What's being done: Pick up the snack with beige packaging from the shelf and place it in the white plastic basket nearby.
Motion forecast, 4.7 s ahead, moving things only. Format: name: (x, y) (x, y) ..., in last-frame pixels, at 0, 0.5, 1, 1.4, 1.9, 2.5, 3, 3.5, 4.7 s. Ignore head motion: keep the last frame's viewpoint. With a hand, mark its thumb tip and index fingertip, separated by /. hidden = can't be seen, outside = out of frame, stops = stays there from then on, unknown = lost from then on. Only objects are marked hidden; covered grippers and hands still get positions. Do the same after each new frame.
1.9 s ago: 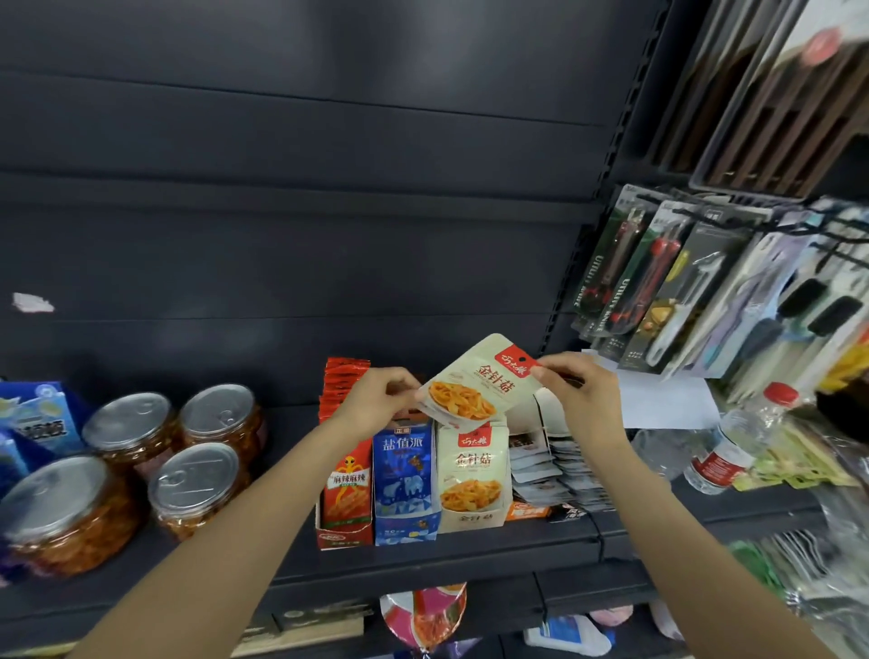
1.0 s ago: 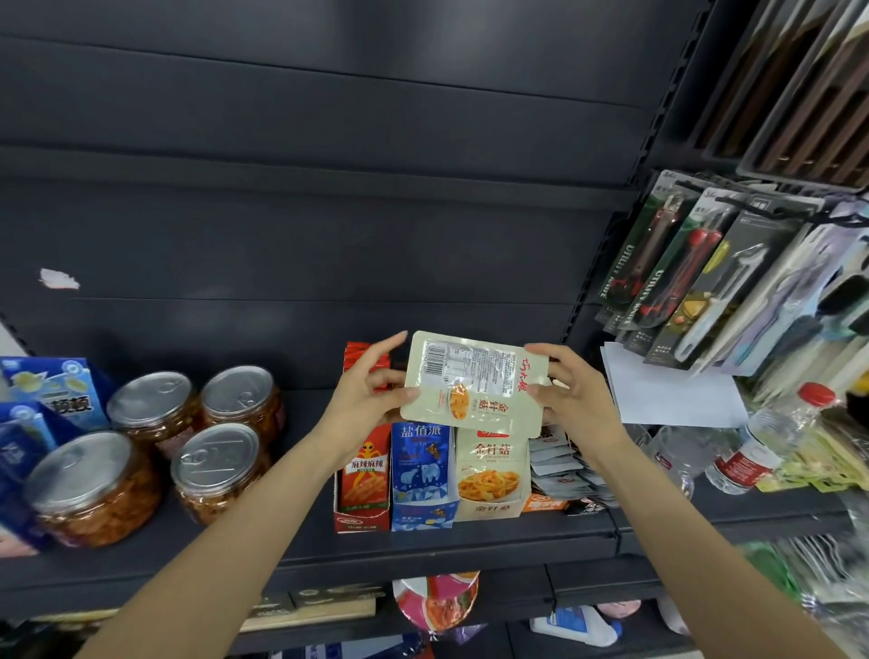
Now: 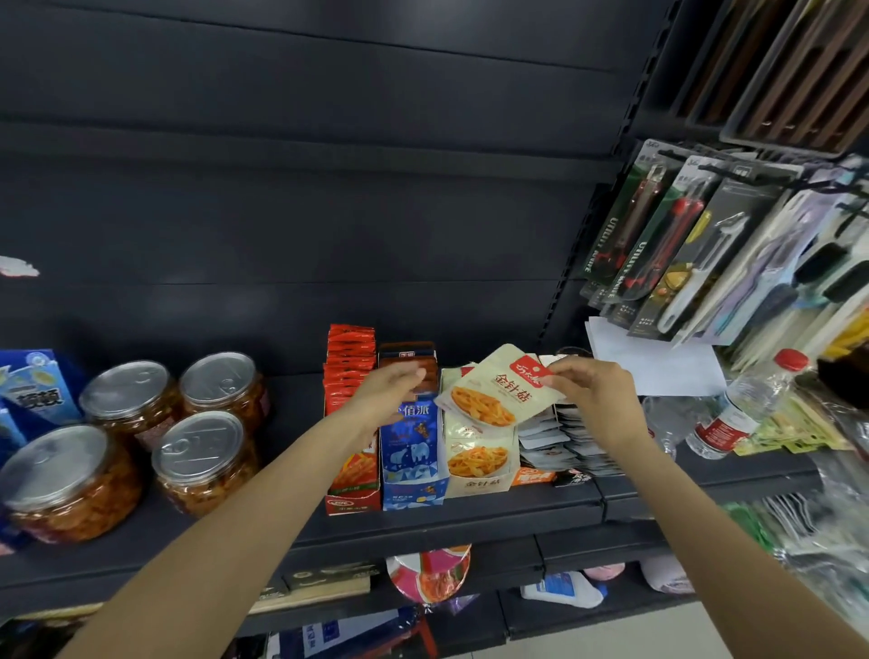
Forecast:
beige enoki mushroom snack packet: (498, 390) (488, 437) (484, 463) (486, 460) (484, 464) (491, 464) stops
beige enoki mushroom snack packet: (479, 451) (479, 451) (479, 451) (479, 451) (491, 434) (494, 425) (484, 361) (473, 367) (485, 415)
left hand: (425, 371)/(424, 362) (435, 399)/(452, 364) (439, 407)/(454, 374) (453, 404)/(460, 382) (461, 407)/(462, 406) (444, 371)/(447, 373) (410, 330)/(413, 328) (414, 368)/(412, 318) (471, 406)/(477, 395)
right hand: (543, 376)/(539, 377) (508, 406)/(501, 406) (513, 467)/(504, 458) (506, 445)/(496, 430) (514, 459)/(501, 454) (516, 442)/(510, 427) (518, 368)/(514, 369) (525, 372)/(534, 316) (519, 401)/(499, 380)

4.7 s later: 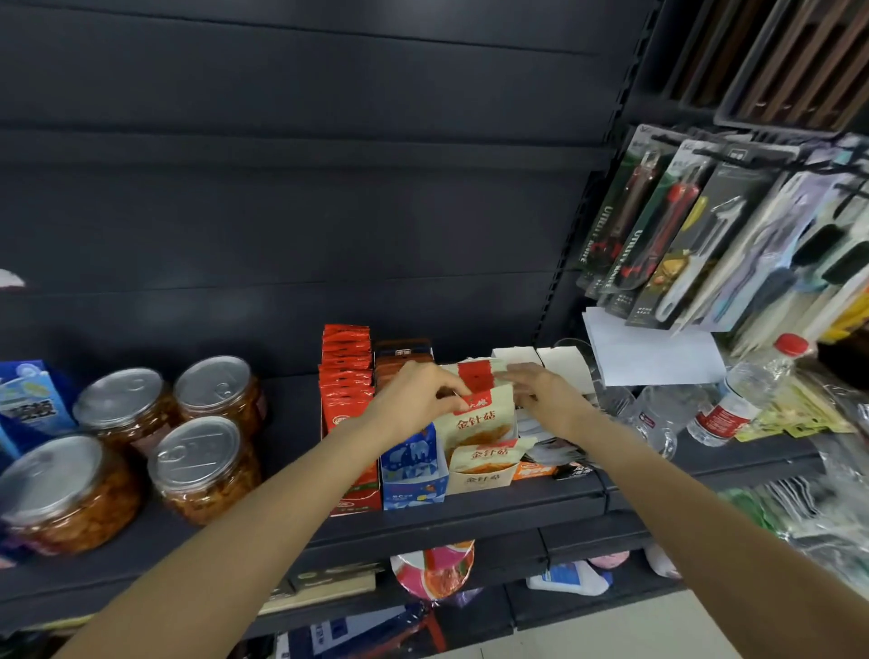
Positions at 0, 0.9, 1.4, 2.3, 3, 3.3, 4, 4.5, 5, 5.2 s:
beige enoki mushroom snack packet: (477, 419) (492, 451) (493, 449) hidden hidden hidden hidden hidden hidden hidden
beige enoki mushroom snack packet: (479, 419) (479, 419) (479, 419) (495, 389) (492, 349) (486, 342) (492, 364) (515, 392) (513, 402) (518, 388)
left hand: (468, 403)/(474, 391) (483, 438)/(491, 431) (490, 439)/(495, 434) (440, 386)/(455, 363) (427, 326)/(428, 336) (426, 332)/(436, 333) (433, 392)/(431, 331) (430, 382)/(439, 379) (469, 432)/(473, 426) (460, 432)/(471, 421)
right hand: (517, 396)/(496, 375) (514, 396)/(496, 359) (503, 402)/(489, 364) (524, 350)/(527, 355) (555, 330)/(549, 334) (556, 328)/(549, 339) (568, 369)/(546, 334) (557, 377)/(551, 375) (553, 370)/(540, 367) (562, 361)/(551, 355)

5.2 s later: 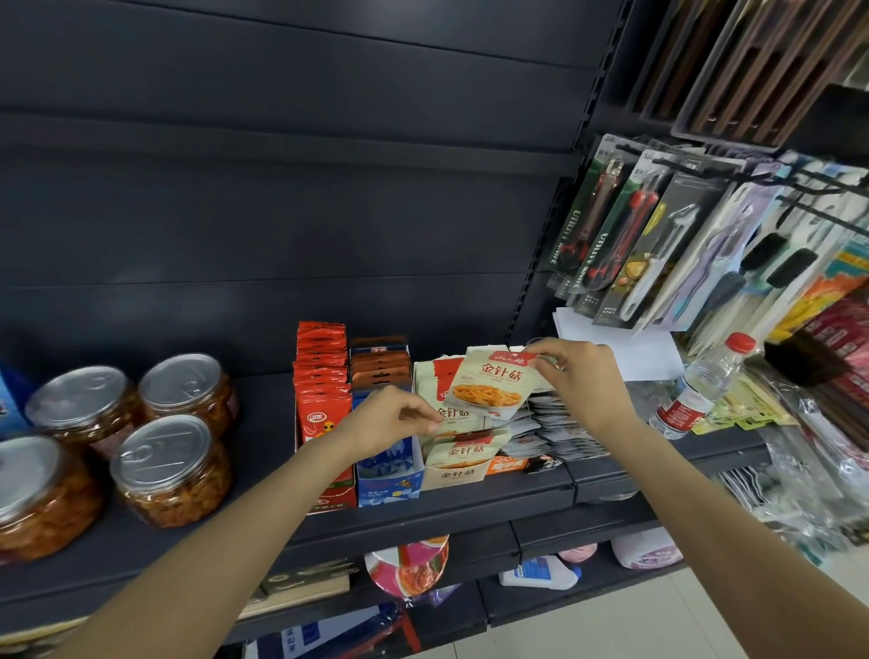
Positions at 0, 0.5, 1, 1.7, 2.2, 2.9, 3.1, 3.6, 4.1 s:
beige enoki mushroom snack packet: (492, 382) (492, 380) (493, 373) (493, 368) (475, 413) (466, 445) (466, 441) hidden hidden
beige enoki mushroom snack packet: (451, 414) (451, 414) (451, 414) (454, 420) (454, 414) (455, 405) (441, 375) (410, 378) (446, 345)
left hand: (435, 427)/(445, 416) (428, 434)/(442, 424) (435, 446)/(438, 445) (423, 406)/(425, 407) (424, 395)/(427, 396) (414, 371)/(418, 377) (396, 345)/(402, 349) (388, 314)/(396, 314) (398, 291)/(412, 286)
right hand: (533, 357)/(522, 350) (539, 354)/(527, 346) (538, 347)/(526, 341) (541, 343)/(529, 335) (508, 381)/(490, 374) (493, 427)/(492, 439) (495, 415)/(485, 411) (470, 366)/(472, 372) (464, 371)/(464, 351)

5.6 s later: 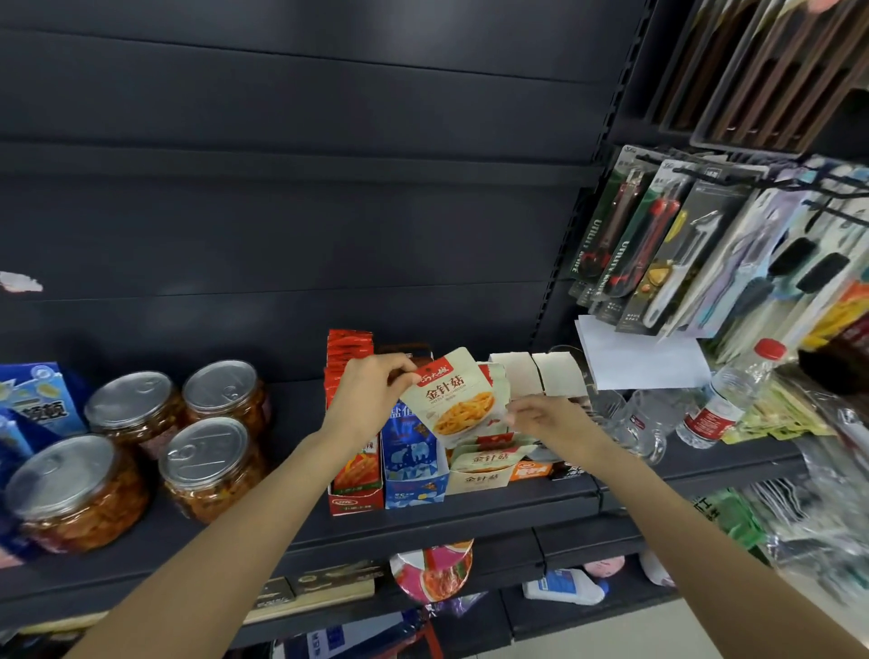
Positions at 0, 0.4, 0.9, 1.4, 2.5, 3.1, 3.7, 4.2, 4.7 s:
beige enoki mushroom snack packet: (455, 395) (486, 426) (489, 439) hidden hidden hidden hidden hidden hidden
beige enoki mushroom snack packet: hidden hidden hidden (479, 420) (484, 423) (510, 394) (530, 395) (523, 384) (526, 392)
left hand: (420, 373)/(421, 371) (473, 409)/(486, 399) (478, 427)/(483, 423) (457, 391)/(465, 385) (480, 446)/(448, 371) (480, 444)/(454, 373) (482, 435)/(460, 367) (462, 392)/(458, 377) (482, 462)/(489, 442)
right hand: (504, 419)/(500, 415) (527, 442)/(523, 412) (514, 433)/(511, 433) (505, 400)/(495, 389) (490, 398)/(497, 390) (541, 367)/(537, 369) (582, 378)/(574, 378) stops

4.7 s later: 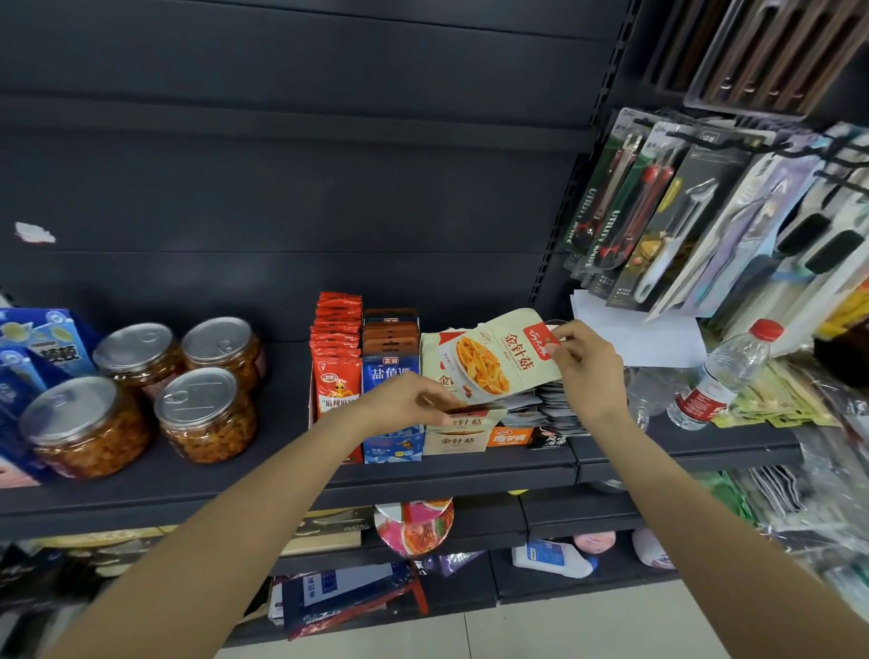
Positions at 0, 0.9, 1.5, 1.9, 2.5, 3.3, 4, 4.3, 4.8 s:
beige enoki mushroom snack packet: (497, 357) (493, 347) (473, 349) (466, 348) (489, 356) (460, 403) (455, 409) (458, 393) (460, 397)
left hand: (449, 422)/(460, 404) (432, 357)/(438, 353) (415, 357)/(416, 329) (410, 363)/(412, 325) (414, 355)/(428, 360) (440, 411)/(444, 389) (437, 415)/(446, 405) (427, 383)/(435, 373) (427, 372)/(437, 352)
right hand: (552, 340)/(548, 342) (554, 338)/(552, 341) (536, 347)/(523, 333) (524, 369)/(520, 323) (538, 341)/(529, 335) (469, 394)/(462, 391) (471, 407)/(469, 417) (476, 385)/(470, 385) (478, 358)/(467, 345)

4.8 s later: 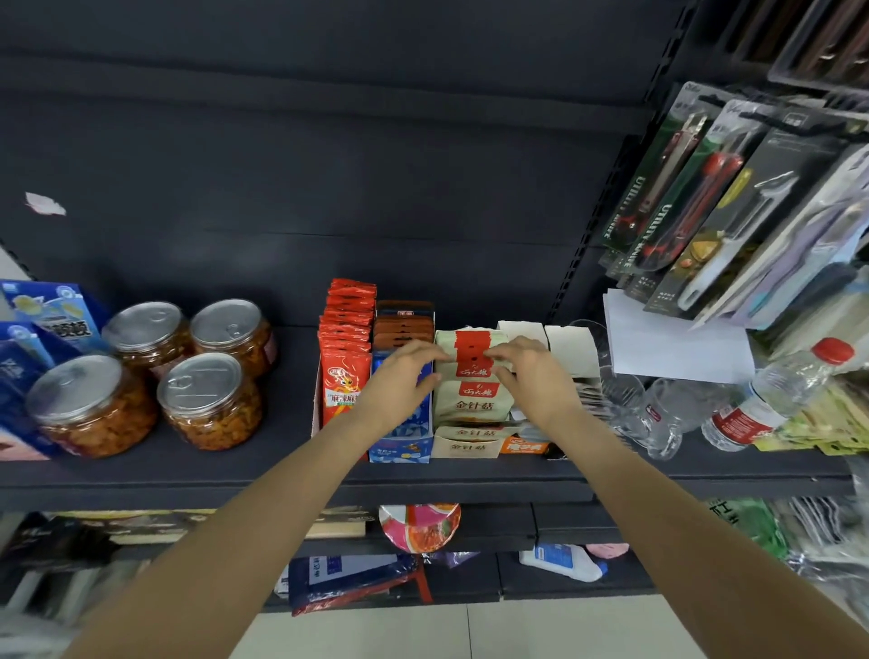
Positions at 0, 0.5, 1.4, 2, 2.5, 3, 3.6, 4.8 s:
beige enoki mushroom snack packet: (472, 370) (477, 385) (494, 318) (502, 305) (501, 307) (501, 314) (490, 391) (480, 417)
left hand: (439, 375)/(452, 352) (449, 396)/(448, 339) (444, 318)/(447, 317) (448, 289)/(452, 284) (449, 323)/(454, 272) (443, 313)/(449, 314) (439, 386)/(439, 360) (455, 410)/(447, 344)
right hand: (496, 362)/(485, 347) (496, 357)/(493, 357) (558, 308)/(548, 308) (559, 311)/(552, 290) (563, 318)/(557, 284) (561, 299)/(556, 295) (514, 364)/(504, 362) (485, 365)/(479, 359)

